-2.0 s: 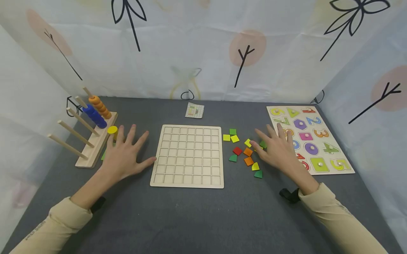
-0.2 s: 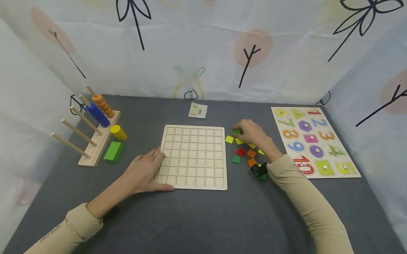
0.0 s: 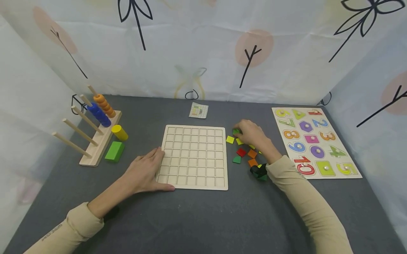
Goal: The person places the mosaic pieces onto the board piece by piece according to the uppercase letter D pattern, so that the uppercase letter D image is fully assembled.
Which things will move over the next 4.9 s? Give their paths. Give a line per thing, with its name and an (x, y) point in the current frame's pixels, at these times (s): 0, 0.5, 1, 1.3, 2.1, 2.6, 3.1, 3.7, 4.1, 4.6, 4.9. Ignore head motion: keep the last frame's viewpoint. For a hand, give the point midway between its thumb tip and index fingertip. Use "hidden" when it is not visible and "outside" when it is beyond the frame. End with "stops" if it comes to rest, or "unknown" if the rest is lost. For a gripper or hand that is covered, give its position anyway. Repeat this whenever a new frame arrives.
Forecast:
light green square tile: (237, 132) (225, 130) (204, 131) (194, 132) (180, 136) stops
right hand: (233, 133) (221, 131) (200, 132) (190, 133) (178, 137) (177, 138) (176, 139) (176, 139) (179, 137) (195, 135) (210, 135)

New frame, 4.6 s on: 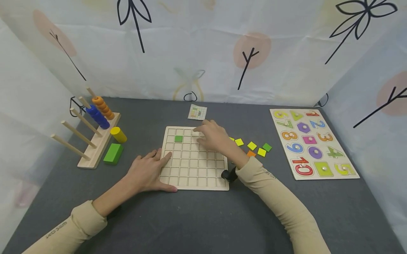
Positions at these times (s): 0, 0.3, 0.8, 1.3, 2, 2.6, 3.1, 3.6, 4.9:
light green square tile: (267, 147) (267, 147) hidden hidden (268, 149) (269, 148) (269, 147) (260, 142) (199, 137)
right hand: (194, 136) (209, 136) (235, 138) (255, 142) (264, 150) (266, 150) (266, 149) (257, 144) (195, 139)

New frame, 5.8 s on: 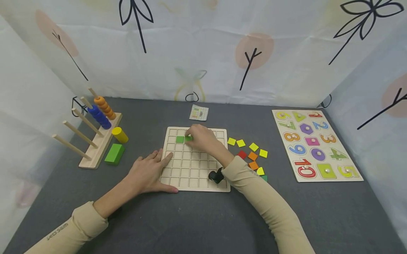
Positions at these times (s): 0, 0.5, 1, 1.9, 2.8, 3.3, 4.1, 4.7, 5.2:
right hand: (184, 140) (183, 140) (183, 140) (184, 142) (206, 135) (226, 134) (228, 142) stops

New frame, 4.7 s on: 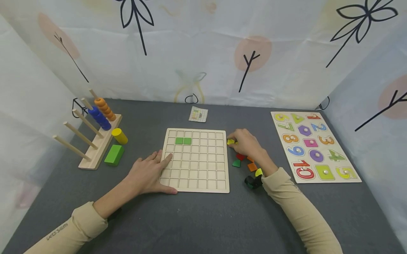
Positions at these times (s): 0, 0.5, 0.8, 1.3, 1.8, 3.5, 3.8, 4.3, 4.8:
yellow square tile: (231, 142) (228, 140) (221, 139) (207, 139) (196, 140) stops
right hand: (227, 143) (224, 141) (217, 141) (202, 140) (193, 141) (192, 143) (192, 143) (198, 141) (219, 146)

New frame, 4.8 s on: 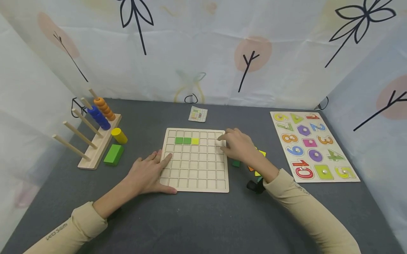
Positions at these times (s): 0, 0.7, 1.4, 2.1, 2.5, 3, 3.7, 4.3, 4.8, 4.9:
dark green trapezoid tile: (236, 164) (236, 164) (235, 165) (235, 164) (233, 161) (221, 154) (206, 148) stops
right hand: (219, 146) (232, 163) (232, 167) (232, 167) (228, 163) (217, 157) (201, 149) (198, 149) stops

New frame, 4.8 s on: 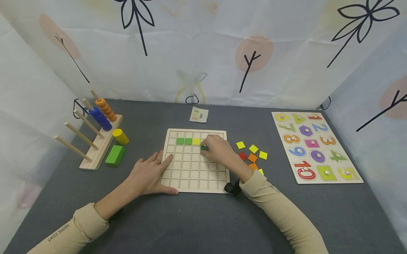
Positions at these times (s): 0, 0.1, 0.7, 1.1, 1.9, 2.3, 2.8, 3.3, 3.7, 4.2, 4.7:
red square tile: (243, 156) (243, 156) (243, 156) (243, 156) (243, 156) (243, 156) (243, 156) (242, 157) (241, 158) (236, 159) (235, 159)
right hand: (199, 152) (200, 152) (202, 155) (203, 156) (203, 152) (216, 152) (230, 155) (237, 158) (239, 157) (233, 159) (232, 160)

